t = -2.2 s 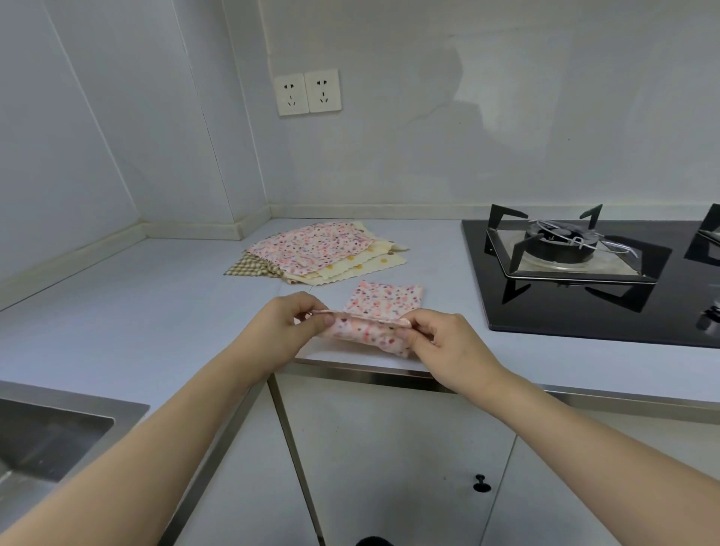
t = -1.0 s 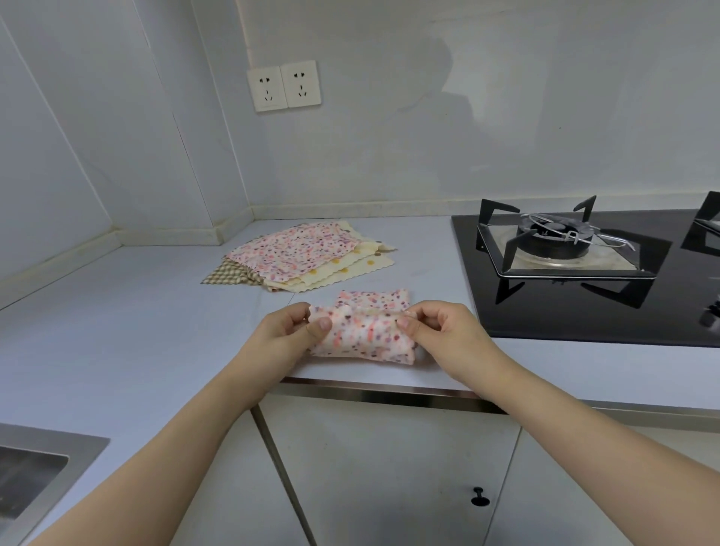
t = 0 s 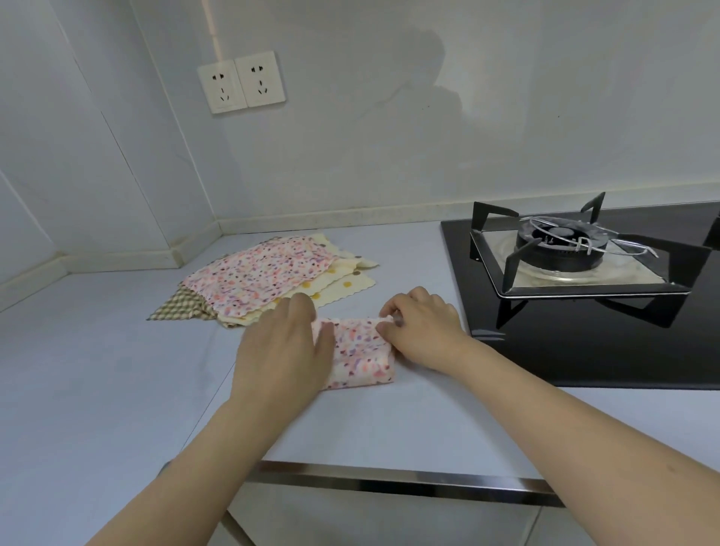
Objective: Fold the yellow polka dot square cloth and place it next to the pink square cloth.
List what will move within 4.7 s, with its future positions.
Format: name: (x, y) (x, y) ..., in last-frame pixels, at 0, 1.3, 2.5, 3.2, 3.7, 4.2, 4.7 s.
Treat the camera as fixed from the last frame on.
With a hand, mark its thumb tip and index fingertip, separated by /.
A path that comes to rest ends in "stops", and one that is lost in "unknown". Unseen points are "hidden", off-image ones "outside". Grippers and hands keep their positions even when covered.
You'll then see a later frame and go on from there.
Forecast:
pink speckled square cloth: (354, 353) (361, 373) (368, 379) (382, 376) (376, 391) (399, 348) (392, 245)
left hand: (331, 319)/(314, 316) (333, 435)/(337, 425) (310, 480)/(308, 433) (372, 393)/(364, 361) (377, 359)/(362, 348) (360, 292)/(368, 300) (356, 214)/(358, 239)
right hand: (381, 321)/(380, 316) (414, 370)/(384, 351) (429, 369)/(398, 356) (427, 363)/(402, 349) (427, 386)/(440, 376) (450, 305)/(432, 304) (434, 191)/(430, 205)

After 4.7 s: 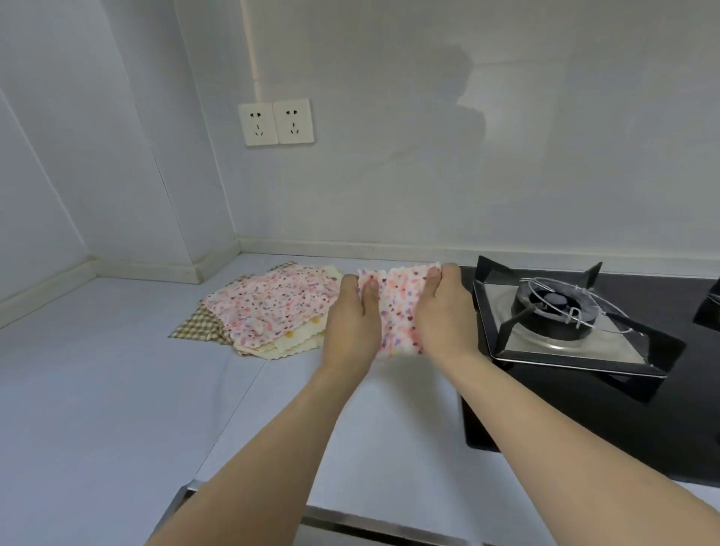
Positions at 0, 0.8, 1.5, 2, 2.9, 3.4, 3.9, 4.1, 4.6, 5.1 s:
pink speckled square cloth: (398, 308) (641, 107) outside outside outside outside outside outside outside hidden
left hand: (369, 277)/(368, 299) (599, 49)/(590, 77) outside outside outside outside outside outside (714, 182)/(668, 169) (482, 194)/(462, 188)
right hand: (440, 264)/(436, 272) (716, 43)/(683, 84) outside outside outside outside outside outside outside (543, 193)/(523, 177)

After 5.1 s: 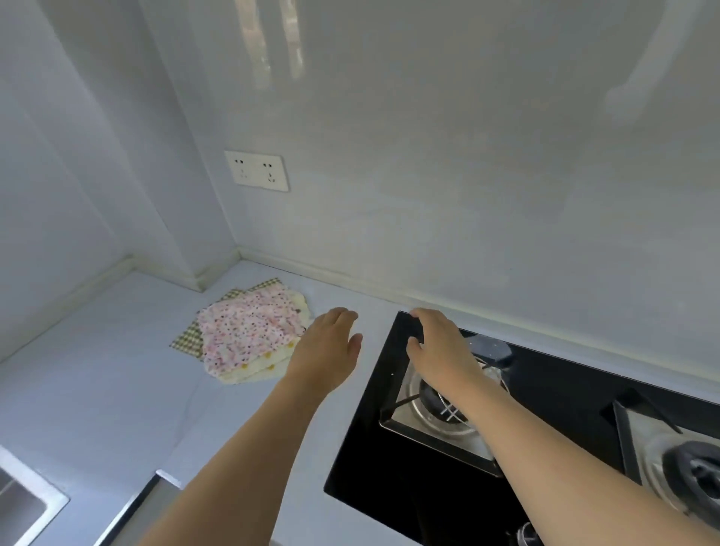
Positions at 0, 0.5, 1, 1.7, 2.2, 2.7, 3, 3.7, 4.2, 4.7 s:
pink speckled square cloth: (250, 328) (260, 322) (265, 318) (281, 338) (300, 385) (300, 396) (297, 397) (304, 382) (315, 383) (317, 379)
left hand: (356, 330)/(355, 310) (245, 330)/(255, 326) (256, 349)/(256, 352) (191, 396)/(171, 393) (179, 388)/(172, 387) (198, 431)/(198, 432) (182, 465)/(189, 463) (198, 423)/(211, 422) (215, 420)/(213, 418) (203, 417)/(202, 425)
right hand: (409, 337)/(409, 308) (286, 323)/(282, 313) (284, 346)/(281, 337) (236, 368)/(237, 361) (274, 385)/(268, 376) (290, 448)/(285, 446) (287, 483)/(278, 480) (279, 472)/(290, 443) (288, 444)/(294, 449) (316, 438)/(310, 432)

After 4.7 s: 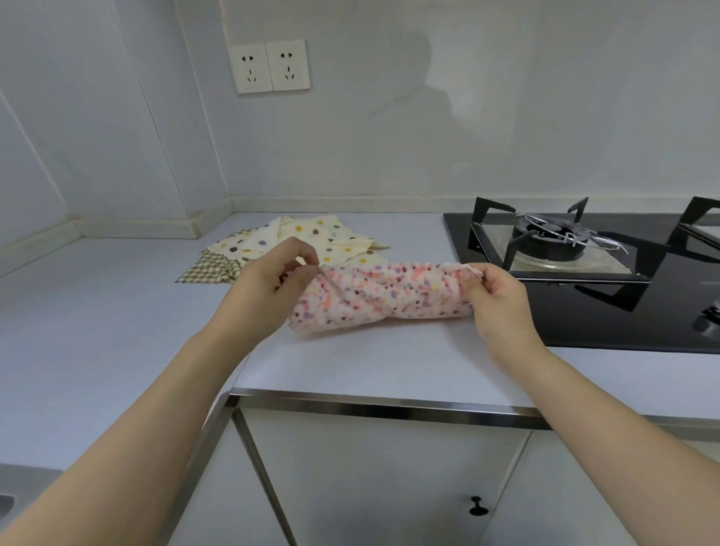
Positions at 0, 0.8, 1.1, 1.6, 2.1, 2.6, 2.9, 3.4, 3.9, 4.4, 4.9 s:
pink speckled square cloth: (382, 294) (376, 313) (367, 305) (377, 308) (368, 312) (374, 310) (370, 311) (370, 310) (373, 311) (356, 310) (357, 310)
left hand: (313, 266)/(316, 271) (297, 297)/(301, 297) (270, 287)/(280, 275) (359, 323)/(343, 340) (396, 298)/(378, 277) (336, 292)/(319, 289) (322, 296)/(317, 300) (318, 294)/(315, 287) (316, 283)/(307, 299) (310, 281)/(296, 297) (304, 267)/(313, 258)
right hand: (465, 271)/(452, 270) (435, 265)/(431, 268) (420, 256)/(417, 261) (414, 266)/(415, 269) (414, 265)/(411, 266) (418, 264)/(414, 266) (417, 261)/(416, 271) (414, 255)/(424, 272) (414, 255)/(421, 274) (368, 294)/(381, 274) (368, 293)/(379, 271)

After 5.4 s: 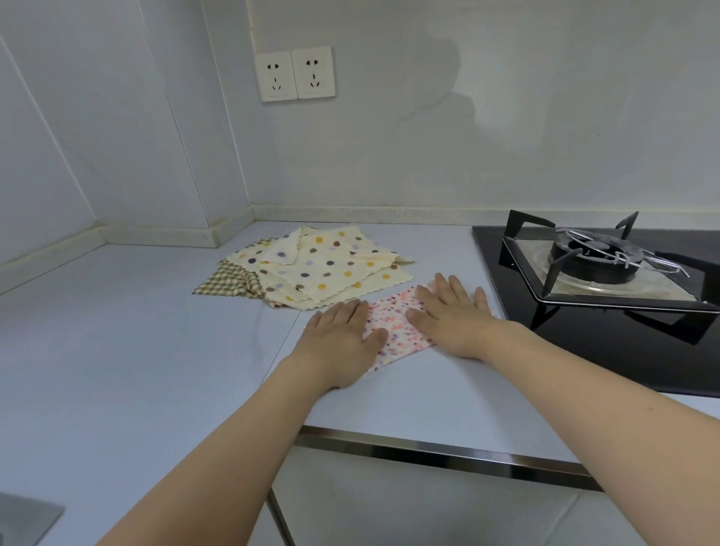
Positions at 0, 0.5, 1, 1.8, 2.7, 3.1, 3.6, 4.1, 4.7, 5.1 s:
pink speckled square cloth: (393, 326) (387, 348) (383, 366) (392, 343) (406, 332) (423, 340) (423, 328) (411, 338) (417, 341) (419, 346)
left hand: (381, 328)/(364, 298) (327, 352)/(326, 366) (301, 431)/(333, 382) (364, 305)/(350, 324) (382, 306)/(367, 293) (439, 381)/(410, 351) (421, 350)/(403, 350) (415, 378)/(401, 352) (429, 363)/(387, 319) (427, 363)/(386, 320)
right hand: (413, 309)/(419, 282) (425, 364)/(406, 346) (371, 437)/(379, 429) (419, 312)/(421, 319) (436, 312)/(430, 313) (459, 338)/(444, 311) (464, 340)/(424, 321) (454, 338)/(423, 320) (451, 334)/(431, 316) (452, 335)/(458, 340)

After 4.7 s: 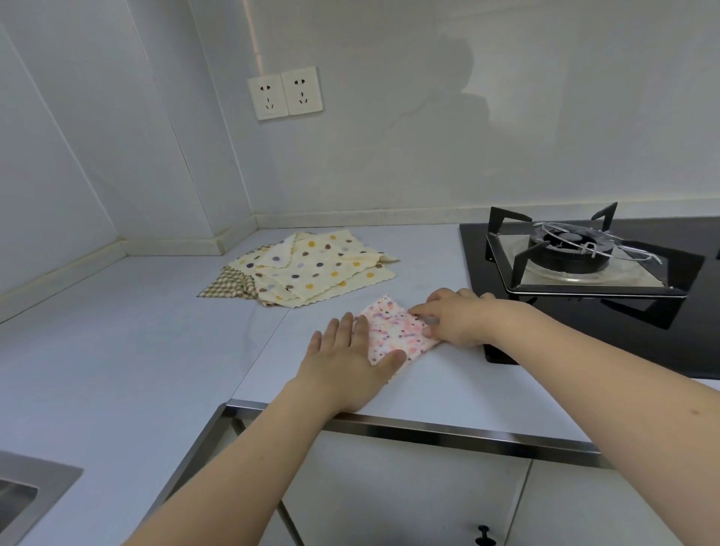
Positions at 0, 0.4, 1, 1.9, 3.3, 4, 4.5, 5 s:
pink speckled square cloth: (390, 332) (390, 336) (460, 292) (426, 137) outside outside outside outside
left hand: (396, 350)/(363, 313) (395, 350)/(364, 314) (424, 248)/(438, 256) (390, 112)/(390, 136) outside outside outside outside
right hand: (421, 325)/(406, 310) (419, 325)/(426, 330) (484, 224)/(470, 204) (461, 96)/(454, 114) outside outside outside outside

